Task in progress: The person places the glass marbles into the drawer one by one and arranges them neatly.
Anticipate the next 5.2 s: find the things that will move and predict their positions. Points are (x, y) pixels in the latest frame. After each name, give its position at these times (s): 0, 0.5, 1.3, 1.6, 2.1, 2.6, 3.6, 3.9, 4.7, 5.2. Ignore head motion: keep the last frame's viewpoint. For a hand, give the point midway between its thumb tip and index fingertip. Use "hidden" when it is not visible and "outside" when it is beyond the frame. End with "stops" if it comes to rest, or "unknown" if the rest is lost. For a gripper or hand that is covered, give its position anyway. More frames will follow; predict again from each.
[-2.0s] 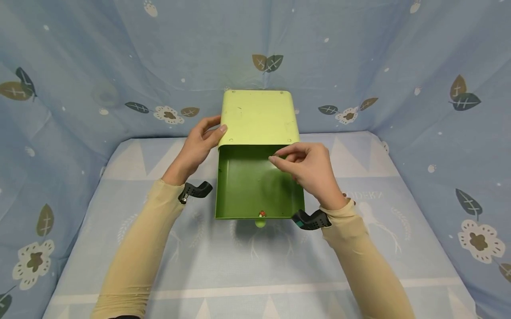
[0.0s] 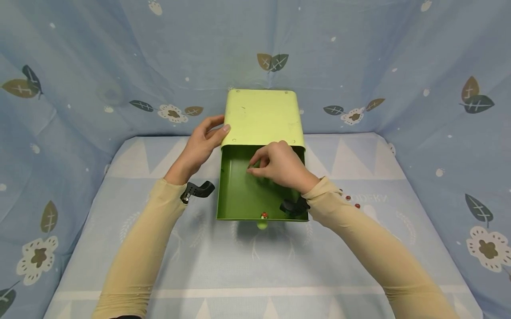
red glass marble: (250, 168) (248, 170) (248, 171) (251, 180) (258, 216) stops
right hand: (247, 171) (244, 172) (244, 173) (244, 172) (247, 170) (262, 160) (311, 163) (322, 170) (333, 197) (339, 203)

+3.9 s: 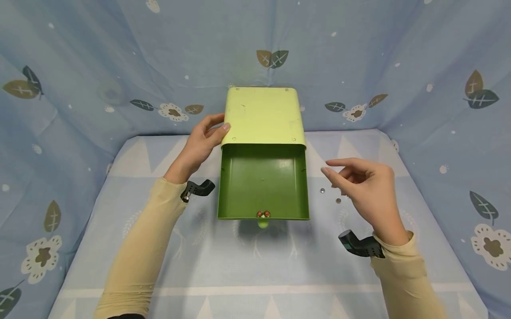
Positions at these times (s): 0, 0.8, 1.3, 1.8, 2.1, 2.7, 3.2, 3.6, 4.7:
right hand: (323, 168) (334, 195) (341, 201) (340, 200) (339, 200) (339, 201) (338, 201) (338, 201) (328, 206)

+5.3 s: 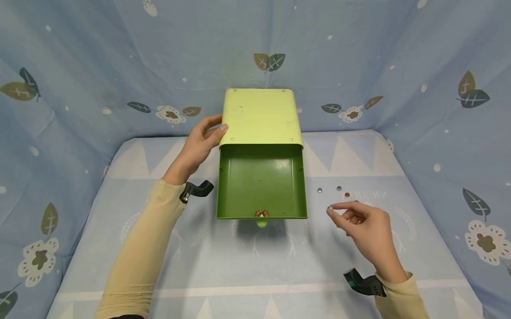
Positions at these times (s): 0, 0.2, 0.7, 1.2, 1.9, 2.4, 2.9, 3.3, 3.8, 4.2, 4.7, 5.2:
amber glass marble: (331, 208) (331, 211) (325, 212) (312, 209) (295, 192) (284, 181) (270, 167) (261, 160) (254, 155) (248, 155) (247, 157) (245, 161)
right hand: (328, 211) (329, 214) (324, 216) (311, 213) (295, 198) (282, 185) (267, 171) (259, 164) (252, 158) (247, 158) (245, 160) (243, 164)

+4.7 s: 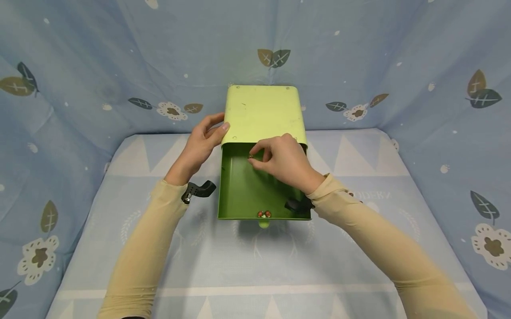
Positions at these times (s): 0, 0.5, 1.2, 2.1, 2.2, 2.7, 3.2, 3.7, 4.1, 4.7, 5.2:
amber glass marble: (251, 157) (249, 162) (249, 164) (256, 214) stops
right hand: (248, 159) (246, 164) (246, 167) (251, 164) (252, 163) (265, 157) (283, 148) (308, 146) (323, 154) (342, 166) (354, 173)

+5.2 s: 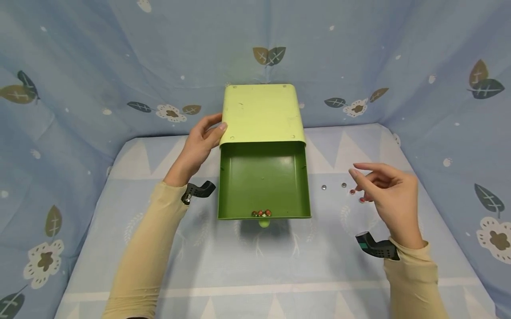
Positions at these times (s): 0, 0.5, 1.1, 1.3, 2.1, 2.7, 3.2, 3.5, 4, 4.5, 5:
red glass marble: (362, 200) (362, 200) (362, 200) (362, 200) (362, 199) (360, 201) (360, 202) (360, 201) (364, 194) (366, 187) (362, 189)
right hand: (352, 170) (363, 176) (364, 188) (364, 191) (362, 198) (361, 201) (361, 202) (362, 201) (362, 195) (363, 188) (362, 190)

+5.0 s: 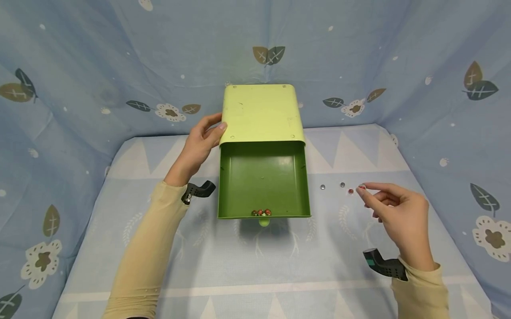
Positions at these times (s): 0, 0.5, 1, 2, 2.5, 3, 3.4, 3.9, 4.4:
red glass marble: (362, 187) (357, 192) (349, 195) (325, 190) (312, 181) (300, 174) (291, 167) (281, 160) (273, 154)
right hand: (360, 189) (356, 194) (347, 198) (323, 194) (310, 186) (297, 178) (289, 171) (277, 164) (270, 158)

